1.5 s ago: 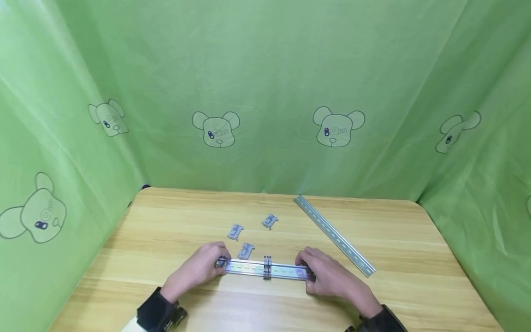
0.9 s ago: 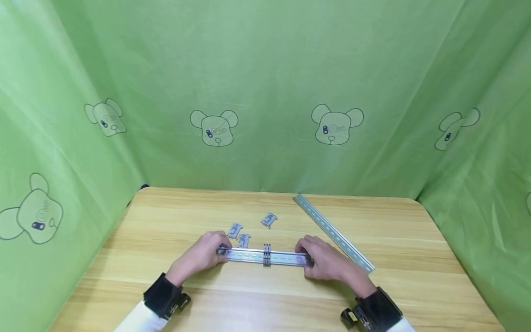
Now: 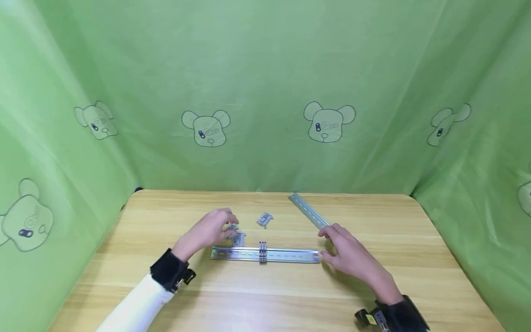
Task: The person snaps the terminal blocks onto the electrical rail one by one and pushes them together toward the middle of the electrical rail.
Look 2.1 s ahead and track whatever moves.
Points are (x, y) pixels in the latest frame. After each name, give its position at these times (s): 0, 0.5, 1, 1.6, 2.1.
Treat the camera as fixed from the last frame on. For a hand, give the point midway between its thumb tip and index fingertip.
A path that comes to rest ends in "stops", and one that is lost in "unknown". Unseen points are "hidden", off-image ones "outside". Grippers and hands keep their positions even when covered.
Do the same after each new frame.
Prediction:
left hand: (251, 229) (286, 206) (305, 205) (316, 210) unknown
right hand: (332, 243) (352, 241) (360, 247) (360, 249) unknown

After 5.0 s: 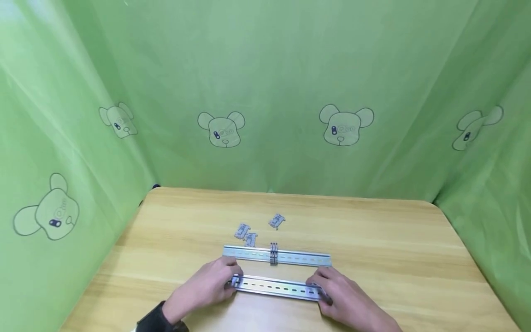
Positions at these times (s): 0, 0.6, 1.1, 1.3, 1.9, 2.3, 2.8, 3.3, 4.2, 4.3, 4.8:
gray terminal block: (277, 221) (277, 221) (277, 221) (277, 221) (277, 221) (277, 221) (275, 221) (279, 222) (308, 246) (313, 253) (330, 276)
right hand: (325, 290) (323, 287) (322, 287) (321, 285) (301, 225) (293, 219) (286, 218) (289, 220) (318, 244) (322, 250) (341, 272)

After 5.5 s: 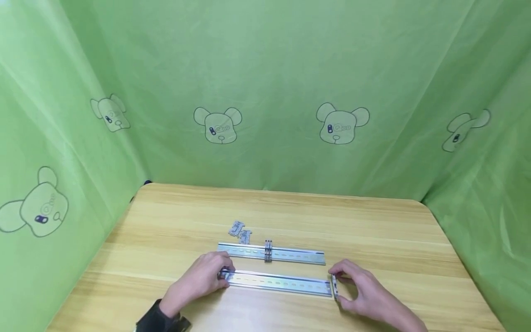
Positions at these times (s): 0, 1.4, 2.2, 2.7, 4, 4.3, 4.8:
gray terminal block: (334, 287) (292, 282) (269, 280) stops
right hand: (345, 283) (304, 280) (279, 277) (277, 276) (256, 234) stops

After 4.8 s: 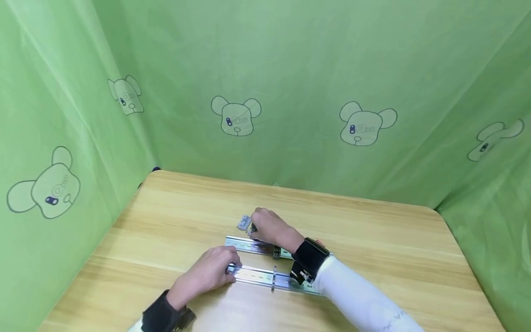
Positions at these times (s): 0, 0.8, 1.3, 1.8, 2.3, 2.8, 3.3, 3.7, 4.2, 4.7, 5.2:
gray terminal block: (252, 229) (262, 221) (287, 225) (312, 252) (332, 275) (344, 289) (344, 291) (342, 290) (340, 288) (340, 289) (329, 288)
right hand: (268, 233) (274, 222) (297, 225) (324, 252) (345, 275) (357, 288) (356, 291) (354, 290) (352, 290) (351, 290) (341, 288)

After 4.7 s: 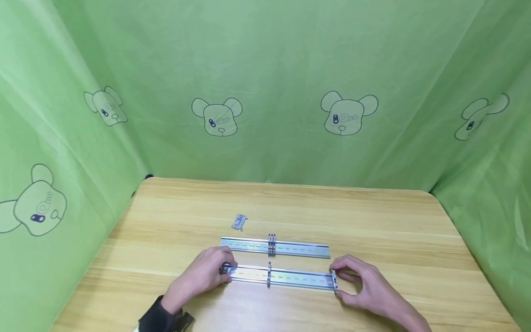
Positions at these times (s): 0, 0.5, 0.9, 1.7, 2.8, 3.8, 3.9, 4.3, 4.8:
gray terminal block: (334, 280) (324, 280) (309, 278) (285, 275) (275, 274) stops
right hand: (346, 280) (335, 279) (321, 277) (296, 274) (285, 272) (285, 250) (278, 238) (254, 215) (250, 222)

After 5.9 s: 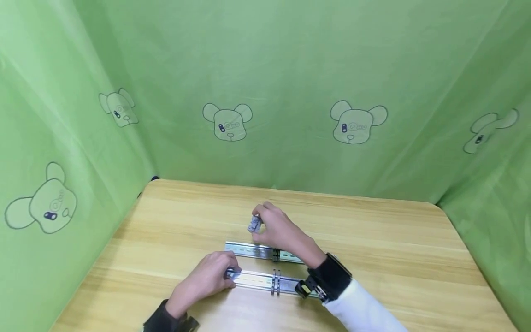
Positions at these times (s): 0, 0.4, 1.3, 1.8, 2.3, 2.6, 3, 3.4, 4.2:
gray terminal block: (255, 224) (282, 239) (332, 285) (342, 291) (340, 291) (339, 290) (328, 288) (311, 286) (290, 283)
right hand: (266, 225) (292, 240) (342, 281) (352, 289) (349, 289) (349, 289) (340, 287) (322, 284) (302, 281)

